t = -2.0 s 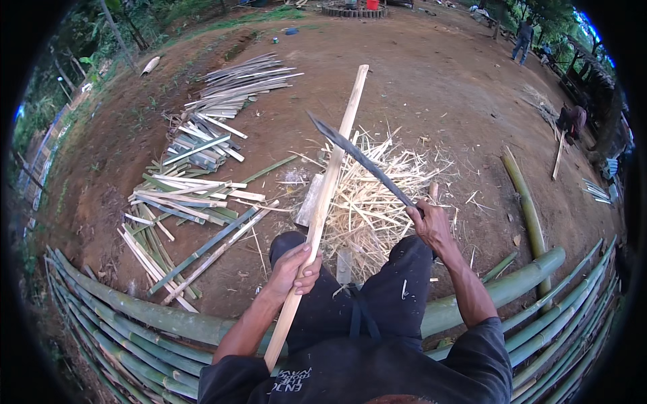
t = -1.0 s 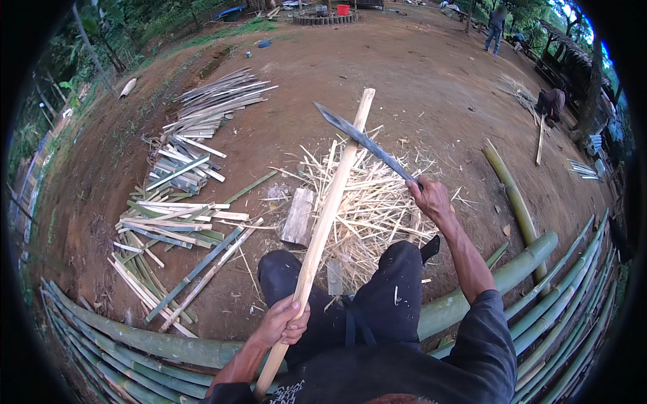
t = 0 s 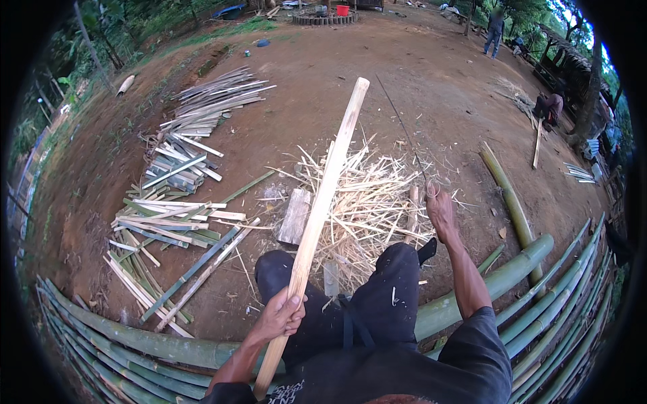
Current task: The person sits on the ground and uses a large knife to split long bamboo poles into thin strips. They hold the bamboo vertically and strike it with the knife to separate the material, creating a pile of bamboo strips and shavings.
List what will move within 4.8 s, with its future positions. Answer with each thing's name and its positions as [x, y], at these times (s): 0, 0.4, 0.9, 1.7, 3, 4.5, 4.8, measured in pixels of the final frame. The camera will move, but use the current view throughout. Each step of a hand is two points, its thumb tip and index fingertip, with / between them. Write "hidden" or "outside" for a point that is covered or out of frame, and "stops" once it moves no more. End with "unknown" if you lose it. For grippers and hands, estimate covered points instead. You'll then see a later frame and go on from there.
machete with wooden handle: [412, 146] [324, 237] [360, 180] [364, 168] [337, 208] [326, 209] [324, 227]
long bamboo strip: [313, 230] [309, 230] [314, 243] [303, 244] [315, 247] [309, 246] [308, 248]
left hand: [298, 296]/[306, 300] [312, 265]/[315, 268] [311, 287]/[314, 291] [307, 282]/[309, 280] [315, 296]/[319, 288] [312, 280]/[309, 271] [311, 284]/[311, 270]
right hand: [428, 183]/[430, 202] [368, 246]/[382, 235] [388, 206]/[401, 211] [396, 206]/[406, 213] [376, 219]/[391, 217] [364, 235]/[380, 233] [367, 235]/[383, 232]

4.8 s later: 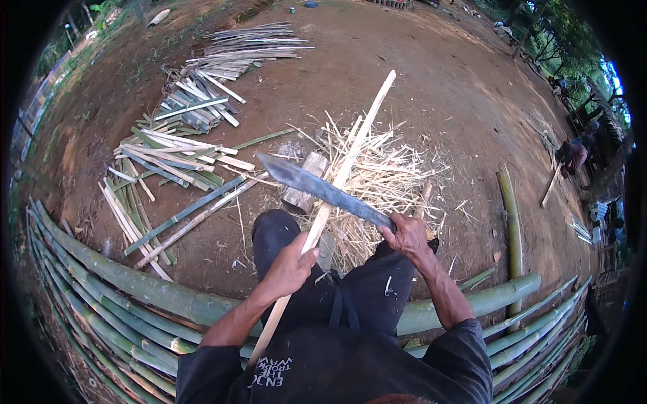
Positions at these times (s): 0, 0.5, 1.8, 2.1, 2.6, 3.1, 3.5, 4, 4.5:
machete with wooden handle: [341, 199] [387, 153] [387, 156] [363, 186] [393, 158] [387, 175] [443, 149] [417, 154] [370, 188]
long bamboo strip: [322, 216] [324, 222] [327, 225] [325, 210] [330, 214] [335, 217] [364, 208] [341, 161] [332, 188]
left hand: [317, 254]/[319, 240] [309, 267]/[310, 255] [305, 284]/[309, 272] [305, 271]/[310, 263] [305, 279]/[309, 271] [303, 288]/[305, 279] [303, 302]/[309, 292] [308, 254]/[312, 247] [319, 238]/[322, 241]
right hand: [383, 218]/[398, 220] [405, 193]/[415, 204] [408, 193]/[417, 202] [394, 216]/[409, 216] [416, 190]/[428, 200] [418, 201]/[432, 201] [449, 180]/[444, 204] [429, 200]/[427, 211] [402, 219]/[417, 219]

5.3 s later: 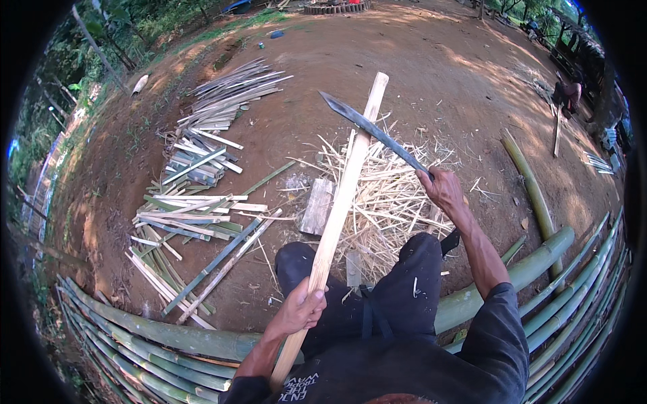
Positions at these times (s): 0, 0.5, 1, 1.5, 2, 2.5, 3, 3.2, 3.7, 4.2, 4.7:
machete with wooden handle: [389, 143] [387, 156] [382, 170] [396, 153] [431, 132] [408, 128] [385, 157] [397, 145] [398, 203] [392, 231] [379, 253]
long bamboo strip: [333, 230] [334, 229] [336, 229] [336, 233] [344, 228] [330, 227] [335, 229] [334, 233] [365, 198] [352, 272] [357, 285]
left hand: [322, 291]/[326, 291] [316, 304]/[318, 303] [319, 303]/[320, 302] [318, 308]/[316, 304] [322, 308]/[325, 306] [313, 301]/[321, 303] [315, 307]/[323, 308] [312, 312]/[318, 313] [330, 288]/[335, 284] [342, 293]/[353, 301] [343, 309]/[352, 318]
right hand: [416, 172]/[431, 183] [417, 181]/[433, 187] [418, 187]/[431, 193] [422, 177]/[436, 186] [445, 165]/[446, 190] [428, 166]/[440, 179] [416, 189]/[427, 196] [426, 177]/[437, 187] [411, 217]/[410, 239] [379, 246]/[376, 250] [372, 258]/[364, 263]

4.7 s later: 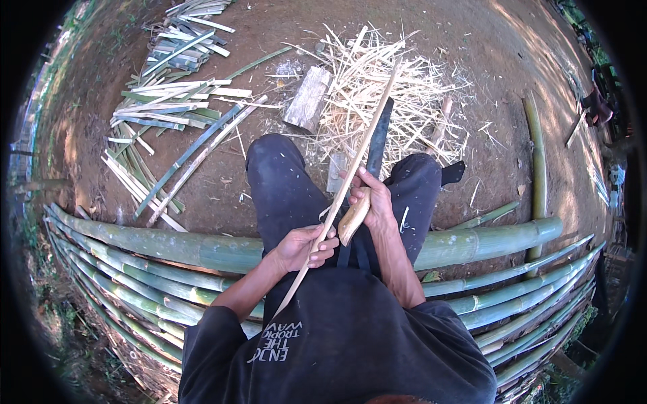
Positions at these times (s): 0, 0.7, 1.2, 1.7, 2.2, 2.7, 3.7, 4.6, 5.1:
machete with wooden handle: [374, 162] [360, 158] [354, 147] [351, 143] [372, 123] [426, 82] [405, 113] [389, 115] [428, 87]
long bamboo strip: [341, 195] [343, 154] [338, 137] [347, 150] [355, 163] [391, 152] [334, 157] [334, 158] [338, 161]
left hand: [320, 222]/[329, 236] [359, 83]/[356, 84] [339, 26]/[339, 39] [327, 2]/[336, 12] [283, 230]/[293, 223] [309, 264]/[315, 267] [332, 184]/[341, 188] [319, 216]/[328, 218] [305, 238]/[312, 240]
right hand: [365, 166]/[354, 170] [328, 180]/[335, 183] [317, 186]/[327, 185] [325, 191]/[331, 185] [366, 157]/[350, 154] [431, 113]/[403, 107] [424, 156]/[439, 166] [418, 147]/[435, 150] [452, 119]/[463, 136]

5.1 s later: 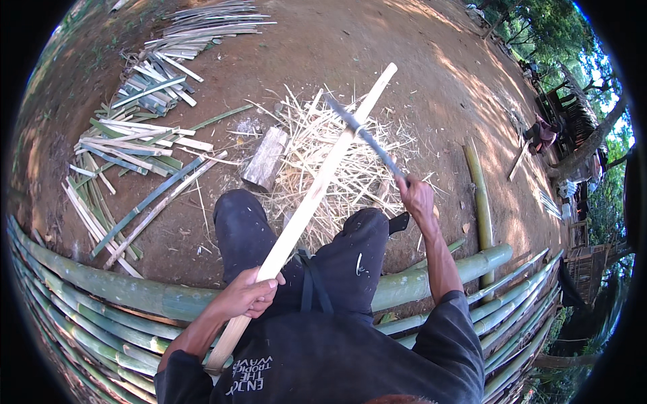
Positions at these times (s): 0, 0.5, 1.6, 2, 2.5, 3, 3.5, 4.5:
machete with wooden handle: [376, 148] [328, 205] [380, 133] [422, 118] [342, 168] [349, 165] [363, 152] [367, 149]
long bamboo strip: [302, 216] [304, 198] [300, 206] [310, 208] [302, 194] [301, 210] [298, 209] [315, 188]
left hand: [276, 284]/[281, 285] [279, 266]/[285, 264] [270, 281]/[276, 279] [270, 291]/[276, 287] [271, 267]/[277, 256] [272, 278]/[277, 268] [268, 280]/[272, 271] [274, 266]/[286, 274]
right hand: [397, 175]/[406, 189] [369, 216]/[387, 210] [398, 165]/[408, 177] [424, 149]/[425, 167] [375, 200]/[391, 198] [382, 196]/[395, 199] [385, 189]/[399, 193] [389, 189]/[401, 196]

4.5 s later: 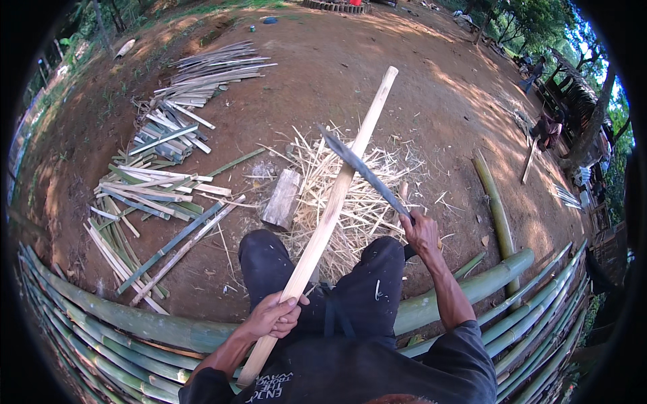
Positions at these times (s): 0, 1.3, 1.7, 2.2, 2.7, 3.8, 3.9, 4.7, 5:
machete with wooden handle: [374, 182] [397, 144] [377, 167] [369, 184] [426, 159] [426, 177] [424, 175] [370, 183] [365, 186]
long bamboo strip: [327, 224] [323, 226] [327, 225] [335, 222] [347, 208] [397, 186] [396, 186] [343, 216] [338, 223]
left hand: [295, 298]/[306, 304] [286, 317]/[295, 318] [290, 309]/[299, 312] [290, 317]/[299, 318] [296, 307]/[300, 304] [333, 271]/[325, 246] [331, 270]/[323, 246] [334, 259]/[338, 243] [333, 263]/[333, 241]
right hand: [398, 216]/[411, 221] [410, 184]/[419, 195] [399, 199]/[409, 206] [400, 209]/[411, 208] [405, 178]/[393, 181] [391, 202]/[381, 200] [390, 201]/[381, 201] [393, 221]/[406, 225] [385, 223]/[400, 226]

